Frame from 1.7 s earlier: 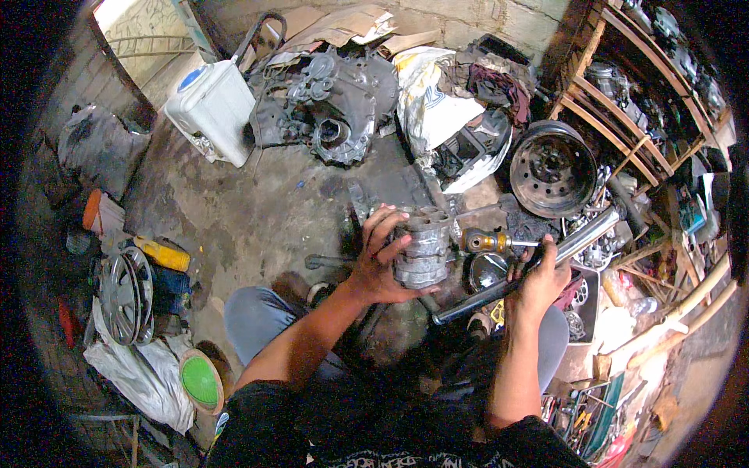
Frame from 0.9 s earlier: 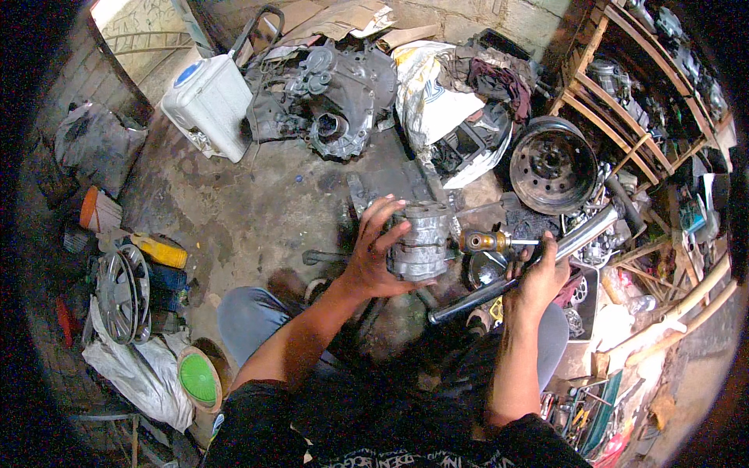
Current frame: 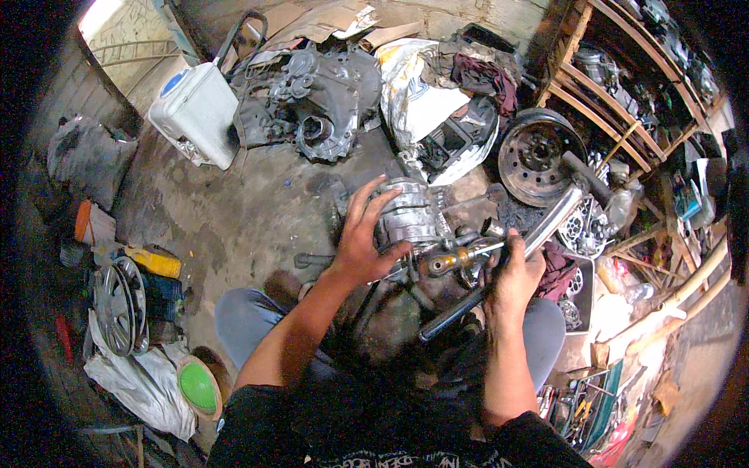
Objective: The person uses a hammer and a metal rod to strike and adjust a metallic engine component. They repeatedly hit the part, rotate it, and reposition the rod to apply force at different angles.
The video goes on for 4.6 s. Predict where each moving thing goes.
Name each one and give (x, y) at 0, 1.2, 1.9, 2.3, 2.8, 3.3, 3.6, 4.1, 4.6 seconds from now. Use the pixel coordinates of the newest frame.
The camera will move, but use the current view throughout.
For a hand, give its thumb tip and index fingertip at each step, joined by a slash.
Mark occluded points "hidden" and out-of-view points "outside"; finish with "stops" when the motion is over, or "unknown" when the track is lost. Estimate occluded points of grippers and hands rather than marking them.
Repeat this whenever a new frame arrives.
silver cylindrical engine component: (408, 215) (397, 204) (405, 206) (420, 229) (418, 230) (420, 231) (420, 228) (421, 226) (425, 222)
steel-handled hammer: (527, 246) (465, 248) (522, 258) (534, 266) (488, 282) (457, 283) (457, 276) (452, 275) (459, 270)
amber-handled screwdriver: (460, 256) (432, 245) (496, 248) (512, 254) (470, 276) (447, 265) (434, 259) (435, 247) (440, 250)
left hand: (414, 242)/(398, 190) (417, 255)/(399, 233) (422, 230)/(403, 165) (423, 262)/(421, 184) (419, 264)/(420, 188) (404, 236)/(422, 203) (418, 231)/(423, 199) (425, 250)/(435, 219) (428, 234)/(417, 200)
right hand: (515, 230)/(508, 241) (445, 238)/(442, 247) (516, 232)/(503, 245) (530, 239)/(516, 250) (473, 261)/(467, 273) (439, 256)/(435, 267) (448, 243)/(439, 256) (449, 234)/(435, 247) (452, 233)/(443, 245)

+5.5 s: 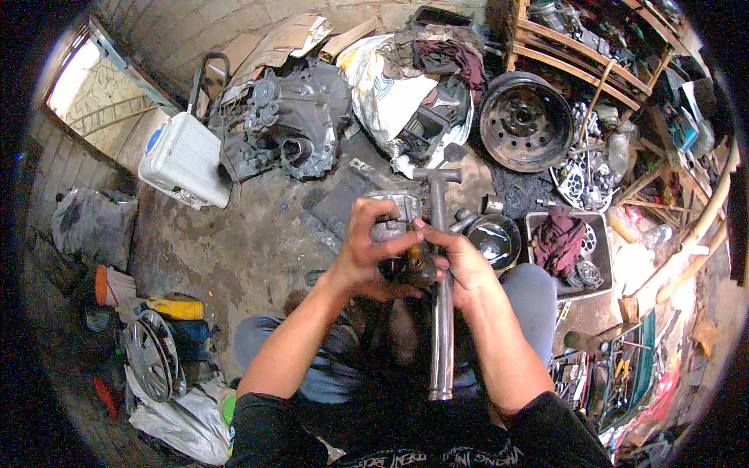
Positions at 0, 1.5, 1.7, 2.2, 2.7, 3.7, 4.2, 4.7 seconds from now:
silver cylindrical engine component: (392, 219) (397, 213) (395, 214) (393, 212) (391, 212) (387, 213) (392, 209) (383, 205)
steel-handled hammer: (441, 262) (504, 256) (501, 256) (496, 255) (500, 252) (467, 290) (492, 330) (472, 290)
amber-handled screwdriver: (415, 249) (415, 246) (413, 247) (416, 241) (413, 237) (419, 236) (427, 236) (415, 231)
left hand: (413, 273)/(420, 233) (408, 250)/(426, 225) (401, 252)/(419, 229) (417, 246)/(417, 217) (425, 243)/(416, 210) (410, 234)/(419, 206) (420, 236)/(424, 207) (409, 235)/(417, 207)
right hand: (420, 219)/(416, 234) (489, 232)/(488, 242) (487, 231)/(487, 242) (480, 233)/(480, 246) (505, 221)/(486, 246) (451, 319)/(465, 292) (454, 328)/(462, 308) (450, 314)/(459, 299)

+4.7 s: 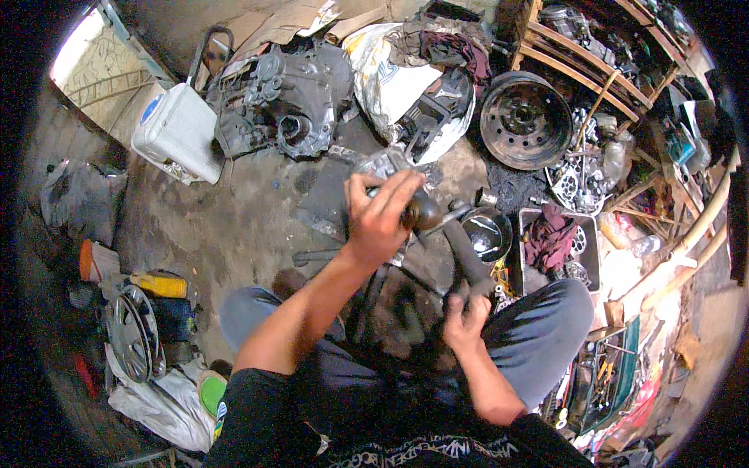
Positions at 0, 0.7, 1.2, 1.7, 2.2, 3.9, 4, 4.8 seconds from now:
steel-handled hammer: (468, 275) (464, 273) (486, 315) (469, 328) (486, 270) (501, 257) stops
amber-handled screwdriver: (418, 208) (417, 202) (417, 211) (417, 213) (426, 233) (432, 222) (432, 222) (440, 219)
left hand: (411, 212)/(423, 183) (424, 210)/(414, 174) (412, 209)/(414, 180) (398, 209)/(413, 182) (419, 226)/(438, 208) (411, 211)/(378, 150) (411, 212)/(378, 150) (405, 225)/(379, 146)
right hand: (444, 299)/(454, 284) (449, 290)/(451, 287) (445, 307)/(455, 291) (438, 299)/(445, 290) (473, 282)/(474, 267) (451, 256)/(477, 236) (451, 256)/(477, 236) (462, 249)/(474, 239)

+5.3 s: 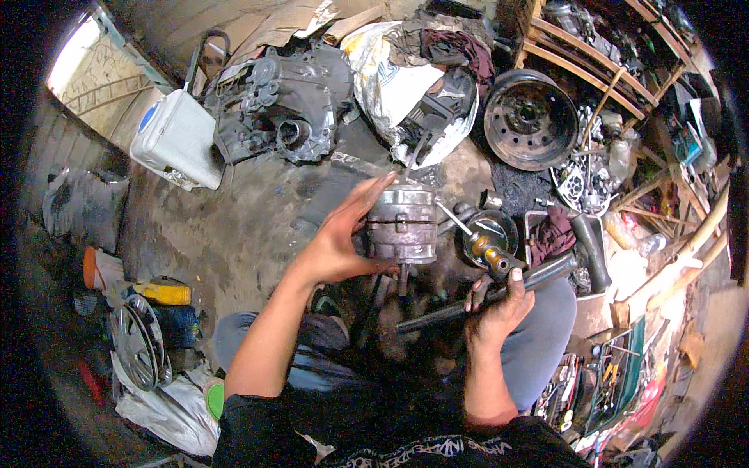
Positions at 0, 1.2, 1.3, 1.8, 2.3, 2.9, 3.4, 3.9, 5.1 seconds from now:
silver cylindrical engine component: (401, 223) (410, 212) (414, 209) (414, 200) (423, 198) (427, 195) (413, 190) stops
steel-handled hammer: (520, 285) (496, 268) (499, 264) (491, 260) (498, 260) (498, 260) (494, 261) (491, 260) (463, 278)
amber-handled screwdriver: (479, 242) (460, 230) (460, 228) (452, 223) (454, 224) (453, 224) (462, 238) (458, 238) (461, 214)
left hand: (393, 271)/(392, 176) (402, 251)/(421, 211) (411, 243)/(421, 206) (424, 196)/(418, 175) (426, 189)/(423, 171) (437, 205)/(447, 170) (441, 242)/(477, 222) (439, 236)/(466, 224) (443, 221)/(465, 197)
right hand: (521, 267)/(505, 264) (485, 256)/(477, 255) (482, 254)/(474, 253) (474, 249)/(467, 257) (477, 254)/(472, 260) (473, 257)/(473, 259) (472, 256)/(473, 252) (469, 258)/(471, 251) (455, 292)/(449, 285)

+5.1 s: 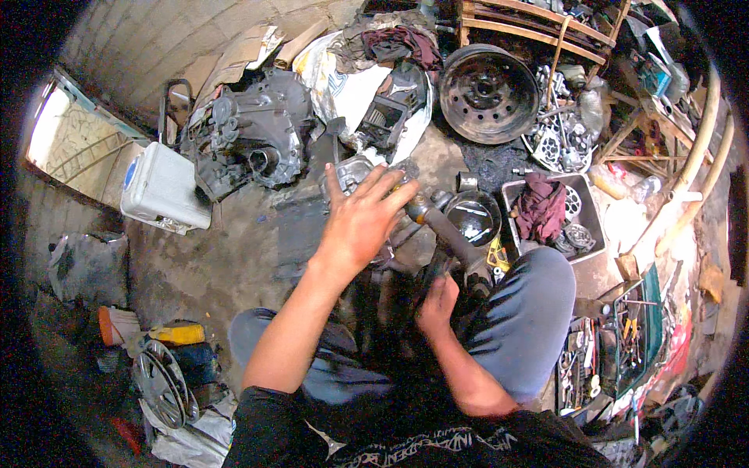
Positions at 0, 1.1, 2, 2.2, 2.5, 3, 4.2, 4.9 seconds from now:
silver cylindrical engine component: (358, 190) (343, 191) (342, 189) (343, 187) (341, 191) (335, 189) (331, 193) (326, 193)
steel-handled hammer: (438, 264) (431, 266) (436, 265) (445, 273) (453, 279) (419, 261) (423, 268) (414, 264)
amber-handled screwdriver: (411, 202) (398, 203) (395, 194) (397, 192) (393, 193) (383, 184) (375, 193) (366, 180)
left hand: (396, 213)/(410, 185) (384, 213)/(396, 184) (384, 207)/(388, 170) (384, 205)/(387, 168) (383, 209)/(386, 173) (379, 204)/(377, 171) (377, 206)/(372, 173) (373, 201)/(365, 167)
right hand: (431, 279)/(427, 274) (432, 269)/(412, 273) (440, 272)/(424, 269) (452, 275)/(424, 273) (445, 273)/(423, 273) (427, 271)/(414, 276) (436, 276)/(421, 271) (429, 263)/(414, 267)

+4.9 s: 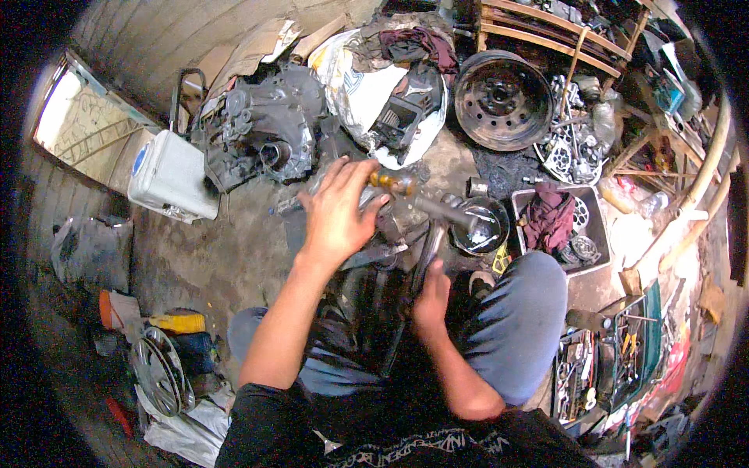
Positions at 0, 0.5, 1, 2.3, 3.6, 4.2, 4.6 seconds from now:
silver cylindrical engine component: (341, 191) (350, 192) (351, 196) (364, 207) (351, 214) (343, 211) (343, 206)
steel-handled hammer: (423, 267) (436, 270) (462, 278) (450, 247) (434, 245) (419, 244) (422, 220)
amber-handled screwdriver: (382, 180) (391, 191) (385, 216) (303, 185) (319, 225) hidden hidden
left hand: (388, 202)/(382, 167) (389, 209)/(383, 175) (381, 213)/(376, 193) (319, 180)/(306, 170) (322, 237)/(303, 214) (352, 254)/(362, 187) (357, 222)/(333, 174)
right hand: (438, 267)/(422, 269) (438, 273)/(423, 276) (493, 269)/(452, 275) (429, 234)/(431, 230) (418, 219)/(419, 227) (409, 214)/(409, 227) (395, 219)/(404, 219)

